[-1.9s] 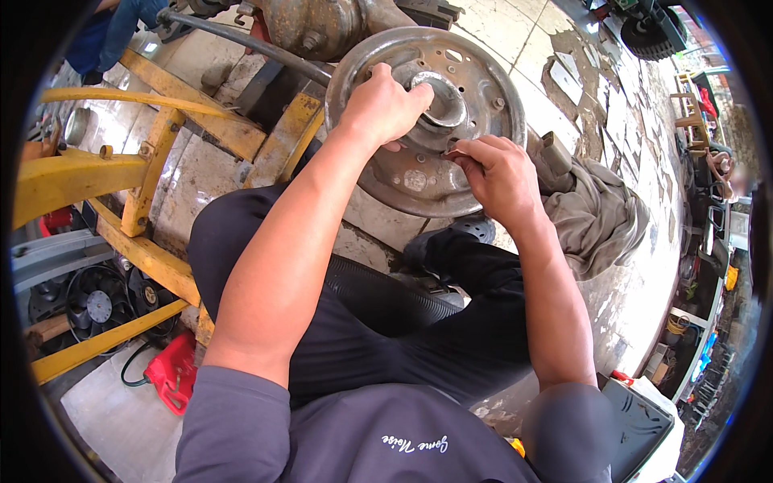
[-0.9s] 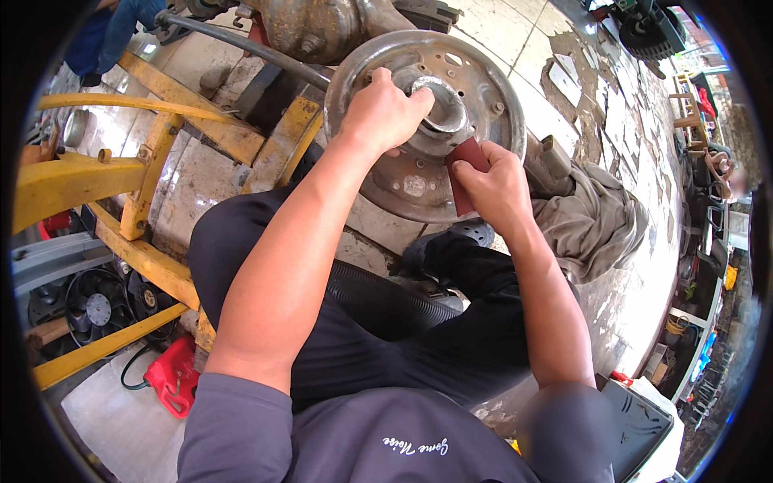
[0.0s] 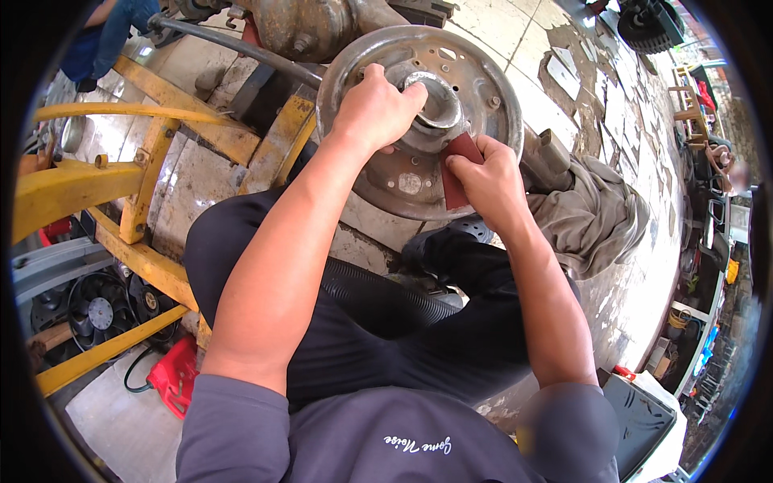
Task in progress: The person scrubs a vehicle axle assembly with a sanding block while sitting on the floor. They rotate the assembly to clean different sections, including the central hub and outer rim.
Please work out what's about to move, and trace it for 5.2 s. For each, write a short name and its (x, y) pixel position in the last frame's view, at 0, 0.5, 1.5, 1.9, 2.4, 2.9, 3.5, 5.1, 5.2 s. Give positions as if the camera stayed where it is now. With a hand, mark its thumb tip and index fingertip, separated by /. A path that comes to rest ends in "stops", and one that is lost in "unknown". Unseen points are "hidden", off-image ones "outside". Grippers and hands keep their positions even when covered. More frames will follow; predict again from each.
red-brown sandpaper piece: (459, 168) (457, 167) (470, 162) (470, 163) (517, 137) (477, 161) (451, 159) (452, 163) (465, 162)
flanged metal bearing hub: (428, 106) (428, 105) (428, 103) (428, 103) (412, 111) (407, 108) (412, 109) (423, 112) (425, 116)
left hand: (424, 88)/(371, 73) (418, 85)/(372, 84) (424, 86)/(372, 74) (419, 85)/(371, 81) (412, 97)/(373, 70) (406, 95)/(376, 73) (400, 94)/(355, 89) (404, 97)/(361, 93) (407, 101)/(365, 97)
right hand: (456, 155)/(459, 157) (451, 153)/(448, 154) (466, 157)/(467, 157) (466, 161)/(467, 162) (519, 130)/(513, 127) (484, 163)/(474, 150) (458, 167)/(453, 161) (455, 170)/(446, 163) (471, 167)/(461, 159)

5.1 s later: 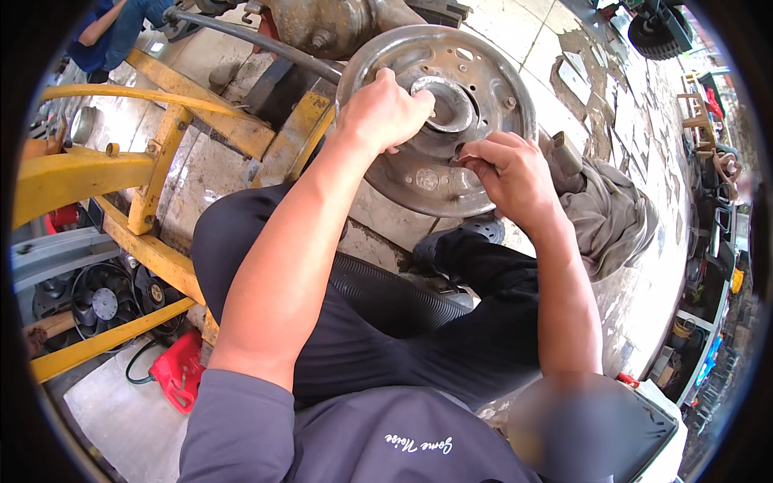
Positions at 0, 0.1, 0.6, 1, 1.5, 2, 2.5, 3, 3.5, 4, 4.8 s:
red-brown sandpaper piece: (469, 161) (481, 160) (491, 156) (504, 149) (487, 167) (489, 168) (486, 162) (482, 153) (482, 150) (484, 154) (466, 148)
right hand: (472, 167)/(463, 160) (487, 165)/(478, 157) (489, 160)/(484, 155) (497, 152)/(493, 146) (480, 158)/(475, 157) (482, 159)/(478, 159) (483, 161)/(478, 158) (480, 160)/(475, 149) (481, 157)/(477, 148) (481, 161)/(477, 152) (478, 154)/(466, 147)

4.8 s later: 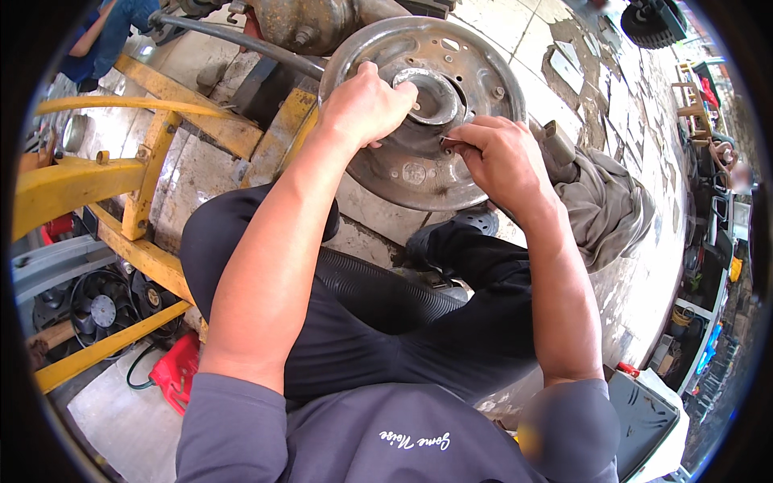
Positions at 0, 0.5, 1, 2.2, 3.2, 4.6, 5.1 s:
red-brown sandpaper piece: (454, 144) (453, 145) (456, 142) (457, 141) (478, 151) (454, 169) (506, 138)
right hand: (466, 149)/(454, 142) (466, 154)/(457, 145) (466, 155)/(464, 149) (466, 150)/(457, 141) (477, 156)/(476, 149) (448, 160)/(446, 160) (504, 128)/(496, 123)

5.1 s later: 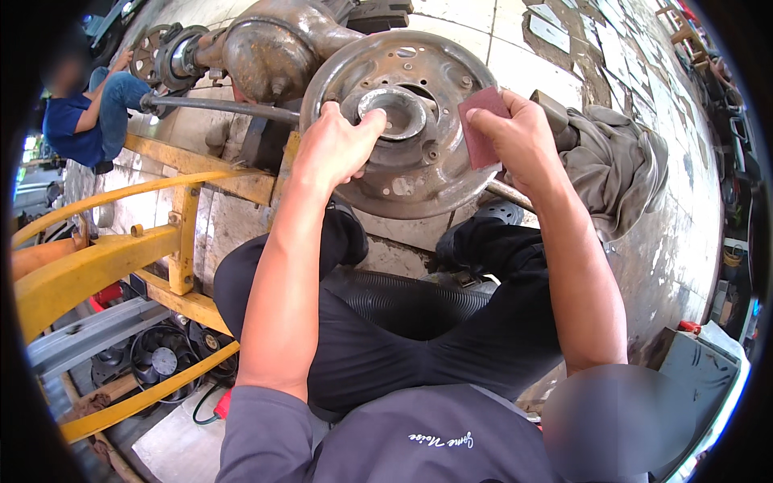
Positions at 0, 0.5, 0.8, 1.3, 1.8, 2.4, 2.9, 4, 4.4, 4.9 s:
red-brown sandpaper piece: (481, 124) (491, 97) (482, 87) (444, 97) (408, 85) (448, 100) (452, 137) (425, 137) (435, 139) (418, 82)
flanged metal bearing hub: (390, 120) (375, 134) (362, 138) (354, 138) (361, 135) (370, 132) (370, 135) (364, 127) (369, 132) (375, 133)
left hand: (376, 118)/(335, 120) (369, 132)/(398, 84) (362, 127)/(381, 90) (338, 142)/(328, 101) (347, 141)/(345, 95) (349, 135)/(353, 92) (349, 136)/(352, 93) (357, 154)/(337, 89) (367, 147)/(365, 92) (367, 144)/(365, 93)
right hand: (474, 116)/(468, 113) (485, 95)/(483, 89) (482, 94)/(478, 80) (439, 104)/(437, 89) (406, 91)/(401, 83) (443, 108)/(443, 98) (449, 138)/(450, 129) (424, 150)/(415, 142) (438, 153)/(425, 144) (414, 94)/(405, 84)

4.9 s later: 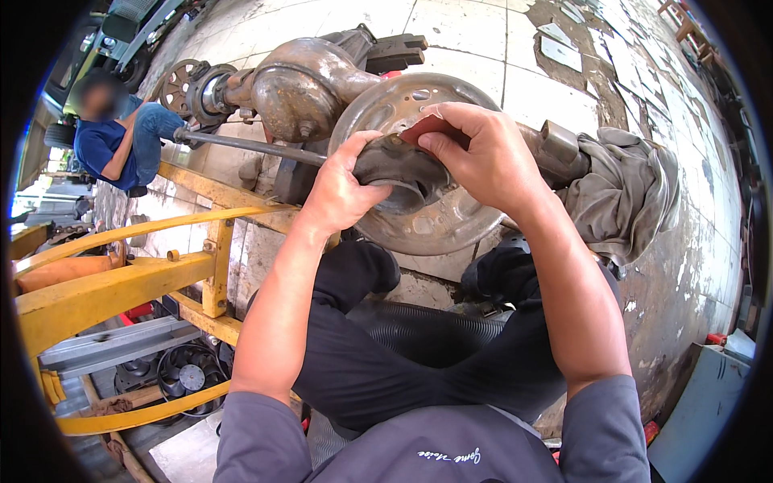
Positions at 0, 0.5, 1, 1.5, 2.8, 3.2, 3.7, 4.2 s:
red-brown sandpaper piece: (430, 130) (447, 142) (434, 131) (448, 128) (462, 156) (450, 137) (451, 139) (458, 152)
flanged metal bearing hub: (397, 175) (397, 172) (395, 171) (400, 168) (396, 166) (393, 165) (392, 160) (391, 158)
left hand: (390, 186)/(386, 138) (392, 180)/(388, 136) (390, 179)/(384, 135) (389, 180)/(386, 133) (391, 171)/(384, 126) (388, 169)/(380, 124) (384, 160)/(378, 120) (384, 158)/(378, 120)
right hand: (428, 142)/(419, 132) (443, 146)/(438, 130) (433, 138)/(427, 126) (448, 137)/(441, 126) (453, 157)/(447, 148) (442, 136)/(437, 130) (444, 134)/(445, 126) (448, 146)/(446, 144)

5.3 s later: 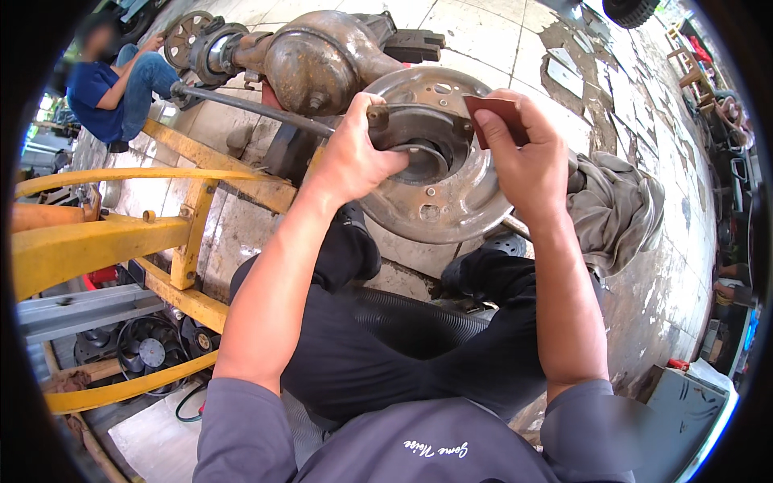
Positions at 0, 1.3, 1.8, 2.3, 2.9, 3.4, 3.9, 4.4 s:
red-brown sandpaper piece: (493, 117) (480, 128) (492, 127) (492, 125) (503, 130) (497, 129) (500, 115) (508, 132)
flanged metal bearing hub: (417, 145) (434, 153) (438, 148) (451, 155) (456, 154) (438, 147) (431, 141) (423, 140)
left hand: (402, 152)/(387, 107) (428, 167)/(406, 115) (433, 162)/(413, 109) (442, 166)/(430, 109) (445, 166)/(435, 109) (425, 154)/(407, 106) (421, 144)/(395, 99) (414, 138)/(391, 98)
right hand: (481, 116)/(479, 100) (478, 129)/(477, 113) (490, 128)/(488, 113) (494, 134)/(487, 116) (501, 138)/(496, 119) (497, 134)/(493, 120) (494, 118)/(489, 105) (508, 138)/(506, 130)

